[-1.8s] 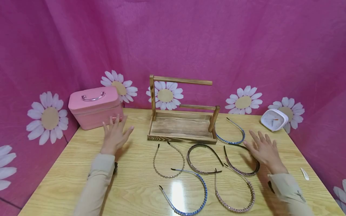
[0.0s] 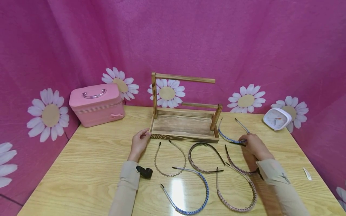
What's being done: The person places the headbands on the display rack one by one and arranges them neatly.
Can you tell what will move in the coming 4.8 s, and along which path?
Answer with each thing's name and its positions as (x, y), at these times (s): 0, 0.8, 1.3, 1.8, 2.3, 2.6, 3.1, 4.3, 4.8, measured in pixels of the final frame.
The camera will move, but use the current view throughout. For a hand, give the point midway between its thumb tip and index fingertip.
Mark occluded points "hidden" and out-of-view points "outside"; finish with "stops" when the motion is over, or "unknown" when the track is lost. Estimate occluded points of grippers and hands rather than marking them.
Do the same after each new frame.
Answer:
blue beaded headband: (235, 134) (234, 131) (236, 120) (232, 109) (232, 92) (223, 86) (205, 86) (162, 86) (159, 85)
right hand: (241, 141) (242, 133) (240, 123) (236, 109) (234, 91) (225, 83) (205, 82) (164, 83) (165, 84)

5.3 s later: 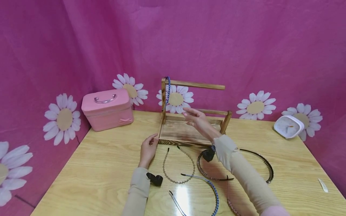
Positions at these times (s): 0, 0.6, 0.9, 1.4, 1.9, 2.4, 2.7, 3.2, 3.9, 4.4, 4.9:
black headband with purple beads: (258, 166) (258, 166) (258, 166) (254, 167) (253, 166) (255, 160) (250, 153) (252, 142) (244, 109) (230, 91) (204, 92)
right hand: (186, 111) (227, 138) (245, 149) (266, 170) (266, 174) (261, 168) (256, 160) (254, 141) (249, 102) (234, 84) (209, 82)

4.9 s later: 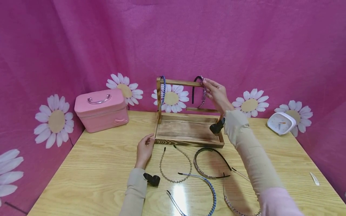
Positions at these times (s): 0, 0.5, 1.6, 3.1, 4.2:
black headband with purple beads: (200, 91) (178, 90) (167, 91) stops
right hand: (204, 81) (183, 82) (173, 86) (228, 171) unknown

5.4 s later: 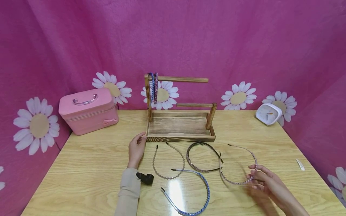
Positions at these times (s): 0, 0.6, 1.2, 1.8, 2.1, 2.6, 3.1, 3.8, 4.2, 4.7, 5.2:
pink beaded headband: (239, 167) (245, 150) (238, 129) (238, 97) (225, 90) (213, 86) (190, 85) (169, 90) (162, 88) (161, 88) (164, 87)
right hand: (249, 166) (242, 146) (236, 123) (238, 94) (231, 85) (217, 76) (195, 76) (171, 80) (167, 80) (168, 84) (176, 96)

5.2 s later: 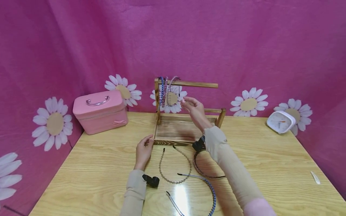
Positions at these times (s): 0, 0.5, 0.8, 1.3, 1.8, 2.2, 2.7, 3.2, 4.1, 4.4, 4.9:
black toothed beaded headband: (208, 163) (208, 163) (208, 163) (210, 163) (210, 163) (210, 161) (213, 162) (223, 164) (239, 133) (237, 122) (232, 104)
right hand: (184, 100) (191, 126) (195, 142) (196, 159) (194, 163) (198, 161) (206, 157) (223, 152) (245, 125) (244, 117) (235, 101)

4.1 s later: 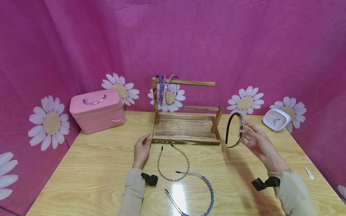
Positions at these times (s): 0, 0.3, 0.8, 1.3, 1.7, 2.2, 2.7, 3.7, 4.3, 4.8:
black toothed beaded headband: (236, 130) (234, 120) (229, 102) (222, 89) (203, 88) (181, 91) (174, 91) stops
right hand: (241, 123) (241, 115) (232, 99) (223, 89) (208, 88) (186, 90) (180, 90) (187, 128) (193, 177) (207, 196)

